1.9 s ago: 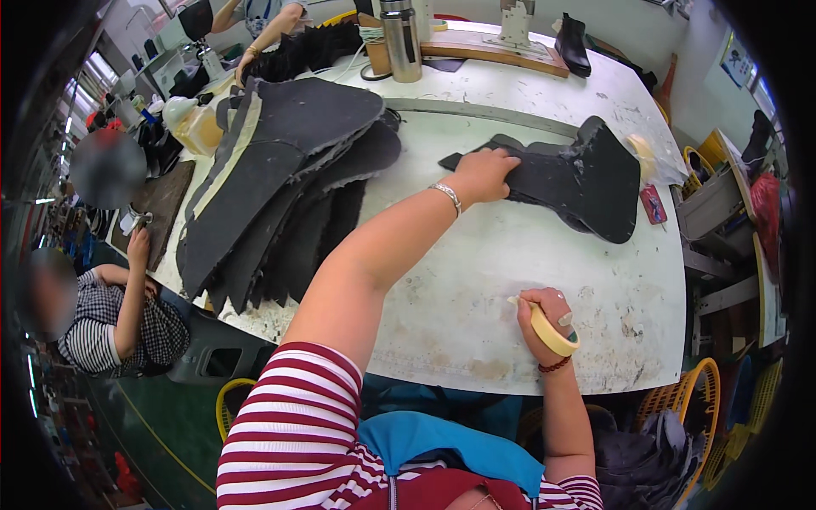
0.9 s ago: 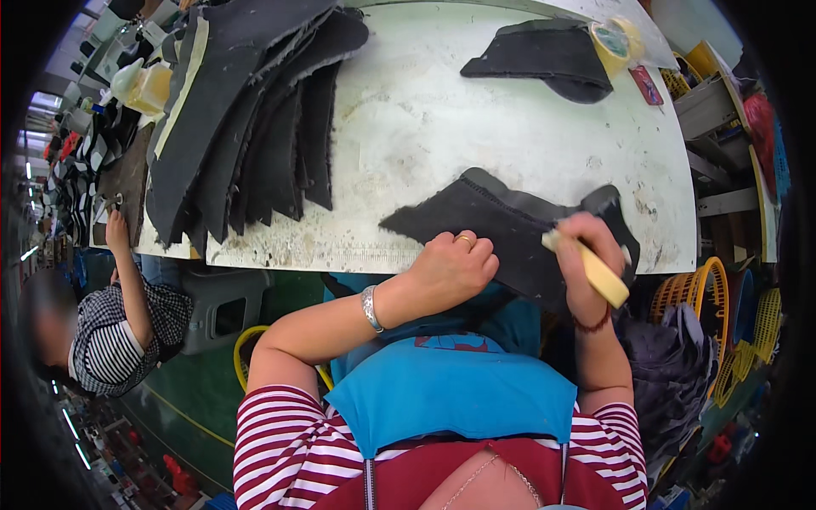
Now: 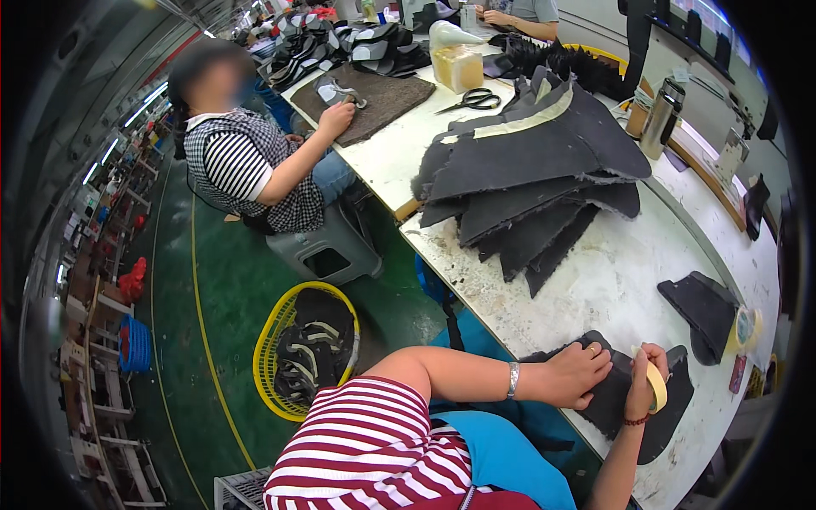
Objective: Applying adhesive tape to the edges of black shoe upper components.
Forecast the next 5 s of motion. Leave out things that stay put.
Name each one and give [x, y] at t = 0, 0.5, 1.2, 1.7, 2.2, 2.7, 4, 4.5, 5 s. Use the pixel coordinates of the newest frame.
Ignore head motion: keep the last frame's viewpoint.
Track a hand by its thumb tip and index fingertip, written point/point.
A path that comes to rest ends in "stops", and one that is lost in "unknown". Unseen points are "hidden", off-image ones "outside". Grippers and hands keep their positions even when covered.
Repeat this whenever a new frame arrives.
roll of beige masking tape: [655, 388] [616, 405] [632, 401] [627, 400] [641, 403] [651, 412] [649, 437] [644, 438] [631, 443]
black boot upper piece: [618, 393] [610, 393] [610, 393] [610, 393] [610, 393] [610, 393] [599, 398] [595, 401] [593, 385]
left hand: [584, 397]/[607, 367] [589, 372]/[581, 377] [589, 343]/[579, 344] [588, 352]/[597, 344] [575, 392]/[602, 365] [576, 389]/[607, 369] [580, 403]/[611, 386] [584, 400]/[618, 394] [596, 424]/[621, 407]
right hand: [641, 355]/[640, 352] [592, 376]/[600, 370] [617, 365]/[620, 375] [613, 366]/[620, 371] [627, 375]/[645, 358] [632, 385]/[639, 390] [634, 405]/[639, 410] [630, 404]/[633, 417] [623, 408]/[629, 417]

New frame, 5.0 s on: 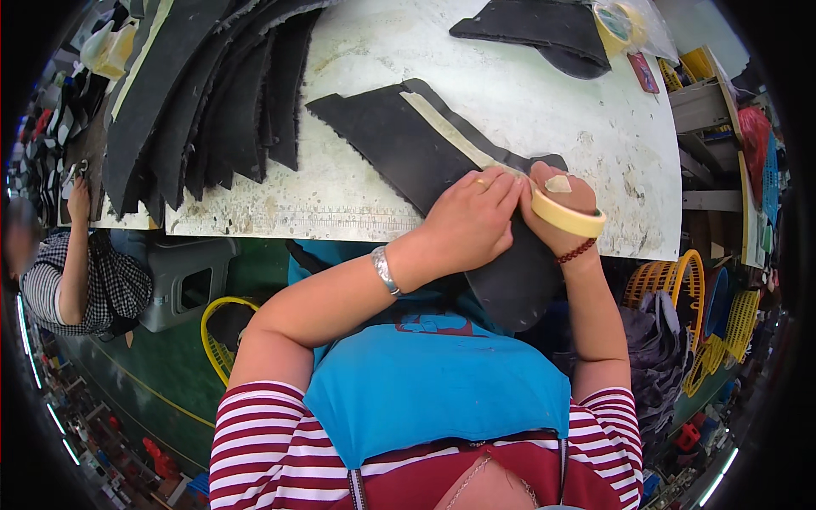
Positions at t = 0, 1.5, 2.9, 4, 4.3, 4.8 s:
roll of beige masking tape: [569, 213] [591, 221] [579, 241] [606, 229] [634, 204] [588, 188]
black boot upper piece: [459, 191] [473, 199] [462, 203] [431, 164] [445, 111] [211, 11]
left hand: [504, 224]/[519, 187] [501, 230]/[519, 189] [541, 200]/[527, 185] [500, 123]/[493, 112] outside outside
right hand: [525, 183]/[540, 187] [548, 191]/[560, 196] [544, 198]/[555, 194] [572, 179]/[584, 183] [623, 155]/[621, 151] [568, 145]/[569, 144]

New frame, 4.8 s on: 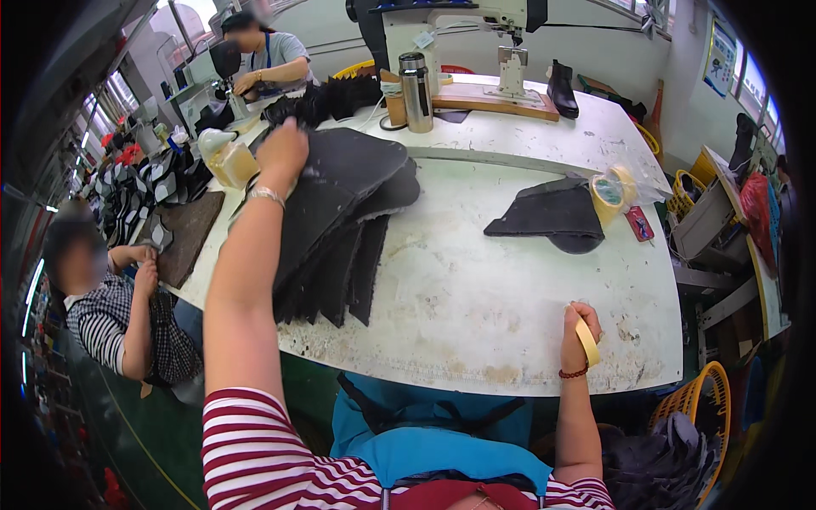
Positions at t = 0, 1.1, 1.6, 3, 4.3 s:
roll of beige masking tape: [587, 342] [577, 345] [582, 348] [653, 398] [539, 348]
black boot upper piece: [321, 185] [302, 224] stops
black boot upper piece: [551, 214] [556, 213] [542, 252] [527, 332] [514, 352]
left hand: [300, 128]/[292, 127] [512, 233]/[520, 205] [490, 268]/[502, 243] [477, 355]/[502, 327] [480, 319]/[473, 326]
right hand: [569, 310]/[571, 309] [553, 320]/[555, 318] [564, 318]/[565, 318] [639, 360]/[640, 356] [505, 326]/[514, 331]

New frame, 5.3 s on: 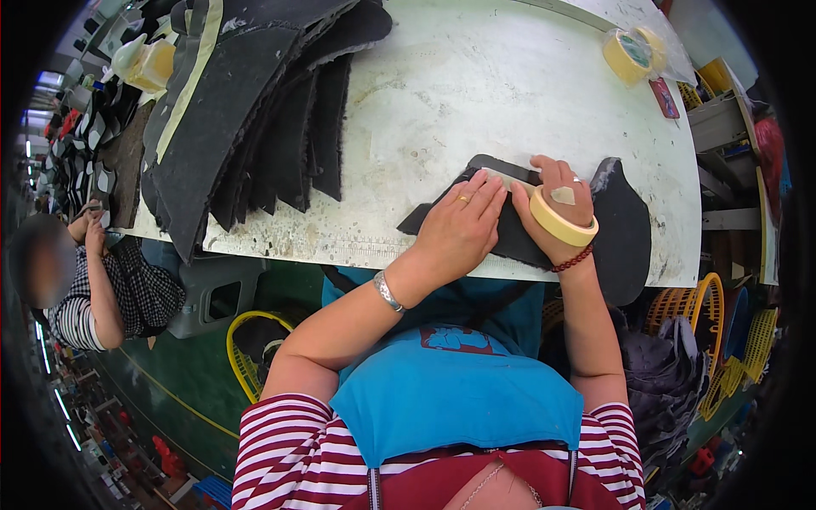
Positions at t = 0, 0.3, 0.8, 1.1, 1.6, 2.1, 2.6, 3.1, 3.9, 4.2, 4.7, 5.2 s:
roll of beige masking tape: [564, 218] [585, 212] [594, 216] [573, 215] [581, 211] [604, 245] [593, 248] [617, 268] [600, 265] [595, 268] [590, 271] [590, 274]
black boot upper piece: [535, 229] [535, 229] [535, 229] [528, 231] [521, 234] [514, 238] [516, 235] [513, 236] [494, 261] [494, 262] [492, 251] [491, 250]
left hand: [487, 223]/[502, 192] [488, 222]/[502, 190] [492, 226]/[515, 190] [489, 195]/[508, 170] [507, 239]/[523, 203] [508, 239]/[529, 203] [531, 255]/[548, 219] [524, 261]/[543, 225] [514, 273]/[536, 229] [517, 267]/[534, 224] [517, 254]/[542, 232] [527, 270]/[555, 240]
right hand: [520, 188]/[533, 171] [543, 178]/[554, 168] [552, 190]/[567, 194] [539, 196]/[544, 193] [548, 183]/[548, 155] [563, 215]/[575, 215] [558, 215]/[567, 203] [573, 237]/[588, 230] [560, 232]/[571, 236] [558, 233]/[569, 236] [558, 235]/[568, 238] [557, 240]/[568, 242]

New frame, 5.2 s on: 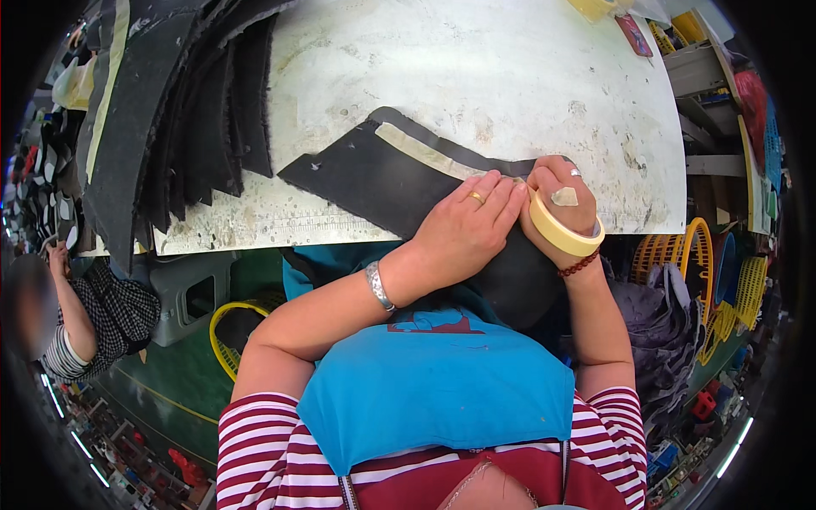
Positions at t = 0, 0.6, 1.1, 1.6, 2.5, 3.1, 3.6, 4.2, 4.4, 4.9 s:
roll of beige masking tape: [566, 224] [615, 208] [608, 204] [608, 208] [593, 253] [594, 242] [543, 227] [585, 123] [589, 120] [600, 113]
black boot upper piece: [446, 207] [451, 209] [455, 213] [458, 213] [448, 215] [401, 142] [411, 139] [380, 147] [350, 161] [384, 225]
left hand: [493, 225]/[520, 188] [496, 233]/[519, 190] [498, 228]/[524, 189] [499, 222]/[521, 182] [544, 214]/[521, 208] [406, 67]/[403, 54] [513, 233]/[535, 210] [416, 145]/[390, 94] [399, 137]/[363, 95] [388, 142]/[379, 129]
right hand: [524, 189]/[537, 189] [558, 195]/[570, 181] [555, 179]/[571, 186] [561, 181]/[576, 179] [546, 217]/[554, 218] [536, 206]/[554, 194] [465, 234]/[475, 204] [568, 137]/[581, 135] [550, 115]/[556, 106] [466, 190]/[452, 185]

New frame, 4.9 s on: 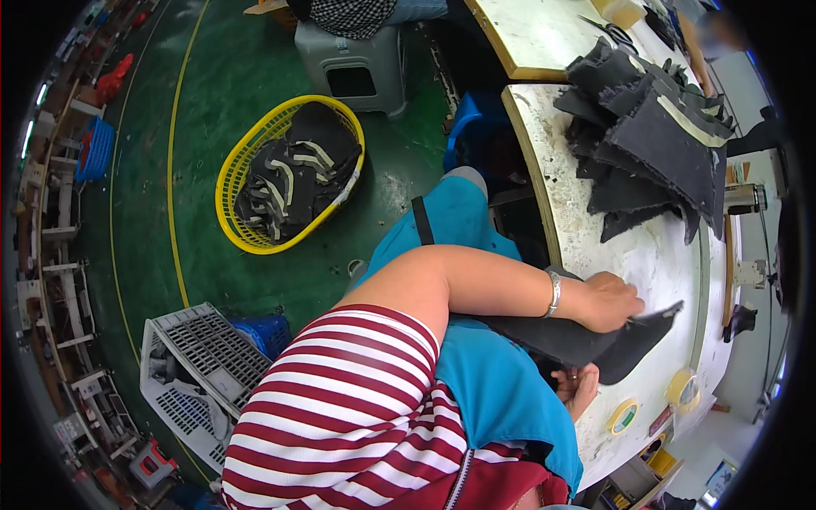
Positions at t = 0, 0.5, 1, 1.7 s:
black boot upper piece: [593, 342] [728, 274] [694, 195] [682, 227]
stack of taped black boot uppers: [644, 143] [644, 143] [636, 143] [635, 194]
left hand: [617, 320]/[621, 312] [736, 182]/[741, 161] [640, 101]/[614, 91] [637, 117]/[616, 119]
right hand: [590, 369]/[585, 357] [737, 301]/[737, 299] [708, 233]/[713, 236] [672, 264]/[679, 254]

